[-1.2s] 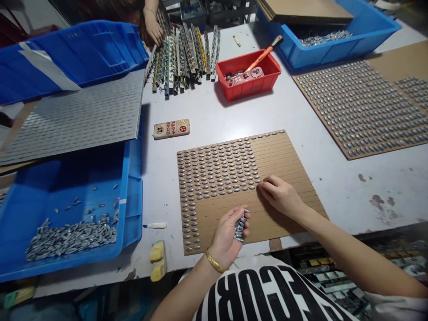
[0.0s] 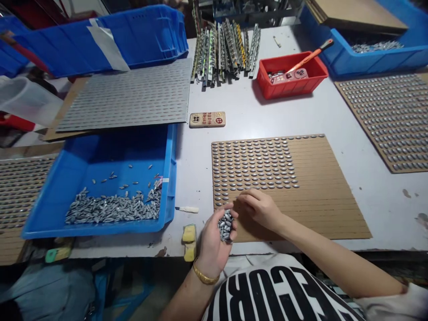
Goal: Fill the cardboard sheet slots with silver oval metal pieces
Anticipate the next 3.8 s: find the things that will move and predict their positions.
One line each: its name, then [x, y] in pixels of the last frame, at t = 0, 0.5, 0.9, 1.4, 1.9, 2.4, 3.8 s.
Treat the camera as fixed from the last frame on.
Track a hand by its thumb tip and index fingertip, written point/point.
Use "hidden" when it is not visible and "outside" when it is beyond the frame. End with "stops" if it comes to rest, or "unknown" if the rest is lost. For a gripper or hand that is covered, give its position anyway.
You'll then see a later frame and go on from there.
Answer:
handful of silver oval metal pieces: [225, 226] [227, 233] [227, 229] [235, 234] [235, 227] [237, 229] [240, 231]
silver oval metal piece: hidden hidden hidden hidden [245, 208] [243, 197] [240, 191]
left hand: [225, 209]/[231, 206] [228, 215]/[233, 214] [227, 215]/[232, 209] [236, 217]/[237, 214] [235, 213]/[238, 206] [235, 213]/[241, 209] [236, 214]/[244, 211]
right hand: [248, 201]/[238, 201] [240, 200]/[232, 198] [241, 202]/[233, 199] [241, 230]/[234, 217] [254, 211]/[244, 213] [250, 201]/[243, 200] [249, 196]/[240, 191]

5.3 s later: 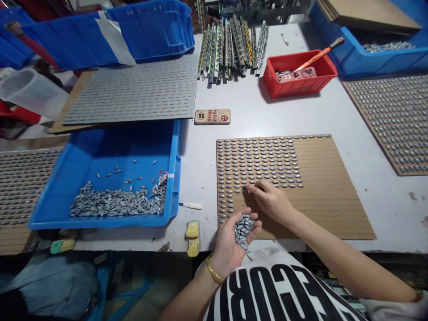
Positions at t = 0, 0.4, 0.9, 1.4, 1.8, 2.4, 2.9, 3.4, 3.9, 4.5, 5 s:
handful of silver oval metal pieces: [243, 229] [243, 229] [243, 230] [242, 230] [241, 229] [241, 230] [241, 230] [242, 230] [243, 230] [252, 232] [251, 226]
left hand: [242, 213]/[248, 211] [242, 213]/[248, 211] [241, 214]/[247, 211] [240, 214]/[246, 211] [239, 213]/[245, 210] [238, 214]/[245, 210] [238, 213]/[244, 211] [240, 215]/[245, 211] [242, 214]/[247, 211] [253, 215]/[259, 208] [253, 211]/[257, 207]
right hand: [257, 192]/[246, 186] [254, 189]/[243, 183] [254, 189]/[245, 183] [248, 185]/[243, 184] [249, 185]/[244, 184] [242, 185]/[239, 185] [242, 186]/[238, 185] [240, 187]/[238, 189] [259, 191]/[255, 190] [263, 221]/[253, 218] [267, 215]/[258, 213]

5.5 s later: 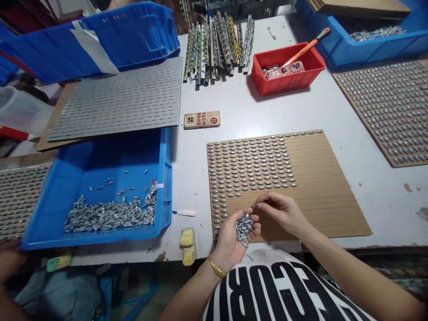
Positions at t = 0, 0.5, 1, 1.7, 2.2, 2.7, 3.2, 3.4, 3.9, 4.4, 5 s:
handful of silver oval metal pieces: [244, 228] [239, 226] [241, 224] [248, 224] [249, 225] [248, 225] [247, 224] [249, 225] [252, 223] [252, 223] [249, 219]
silver oval metal piece: [255, 205] [244, 193] stops
silver oval metal piece: hidden hidden hidden hidden [256, 210] [254, 193] stops
left hand: [243, 212]/[250, 211] [239, 211]/[247, 212] [239, 209]/[246, 205] [247, 209]/[252, 205] [248, 210]/[253, 203] [248, 210]/[252, 207] [248, 208]/[252, 203] [251, 209]/[253, 206] [250, 206]/[259, 205] [250, 207]/[258, 206] [249, 204]/[255, 200]
right hand: [261, 205]/[259, 206] [255, 199]/[244, 199] [254, 202]/[244, 197] [260, 212]/[252, 212] [262, 214]/[257, 215] [258, 195]/[255, 197] [258, 196]/[253, 195] [258, 209]/[250, 205] [270, 197]/[265, 198] [268, 197]/[259, 195] [266, 196]/[264, 198]

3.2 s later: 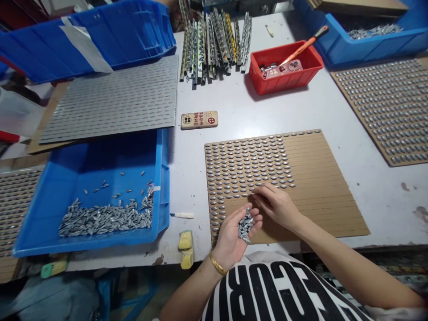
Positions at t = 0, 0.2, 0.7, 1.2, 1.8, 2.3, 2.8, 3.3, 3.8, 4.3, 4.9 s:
handful of silver oval metal pieces: [245, 226] [248, 227] [250, 225] [250, 225] [247, 221] [256, 220] [254, 221] [255, 220] [259, 218] [272, 222] [268, 220]
left hand: [246, 210]/[250, 205] [249, 210]/[251, 207] [249, 208]/[258, 206] [249, 208]/[256, 207] [247, 205]/[254, 201] [255, 205]/[260, 199] [253, 205]/[259, 204] [253, 204]/[259, 204] [257, 202]/[264, 200] [269, 203]/[276, 204] [266, 204]/[274, 204]
right hand: [257, 197]/[252, 196] [257, 210]/[248, 207] [269, 198]/[264, 199] [266, 198]/[258, 195] [264, 197]/[263, 199] [271, 211]/[266, 209] [274, 193]/[269, 195] [273, 193]/[268, 195] [280, 199]/[272, 193] [282, 209]/[275, 210] [285, 199]/[274, 193]

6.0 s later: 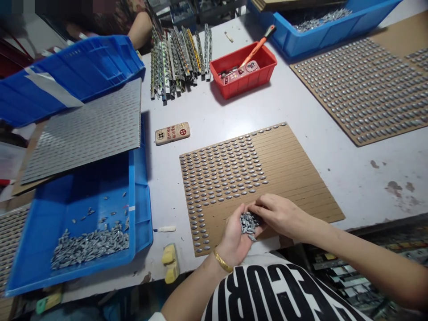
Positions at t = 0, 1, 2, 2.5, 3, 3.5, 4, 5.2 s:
handful of silver oval metal pieces: [249, 225] [249, 223] [251, 219] [251, 220] [252, 221] [249, 222] [230, 235] [190, 247]
silver oval metal piece: hidden hidden [256, 207] [264, 194] [269, 185] stops
left hand: [245, 205]/[254, 205] [243, 205]/[254, 204] [251, 204]/[257, 201] [251, 206]/[257, 204] [251, 206]/[258, 204] [247, 206]/[254, 204] [228, 217]/[233, 213] [186, 234]/[194, 224]
right hand: [260, 213]/[251, 209] [266, 194]/[259, 196] [263, 211]/[255, 211] [274, 198]/[264, 196] [273, 188]/[268, 188] [269, 186]/[269, 188] [238, 220]/[229, 219] [214, 215]/[207, 215]

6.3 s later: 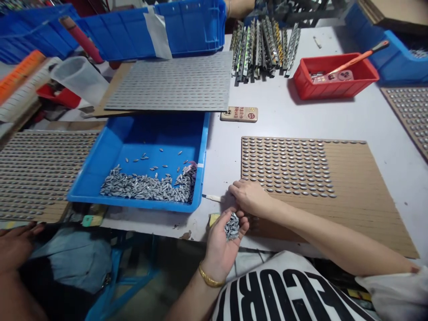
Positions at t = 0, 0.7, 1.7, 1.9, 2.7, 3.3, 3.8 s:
handful of silver oval metal pieces: [232, 226] [261, 222] [280, 219] [278, 220] [278, 216] [282, 214] [286, 216]
left hand: [232, 212]/[235, 206] [263, 207]/[266, 206] [283, 206]/[284, 203] [279, 206]/[279, 205] [278, 204]/[279, 200] [283, 201]/[284, 199] [286, 204]/[289, 201]
right hand: [236, 196]/[232, 194] [275, 196]/[271, 197] [303, 204]/[293, 198] [295, 198]/[285, 192] [293, 203]/[283, 196] [303, 205]/[297, 206] [299, 206]/[290, 205]

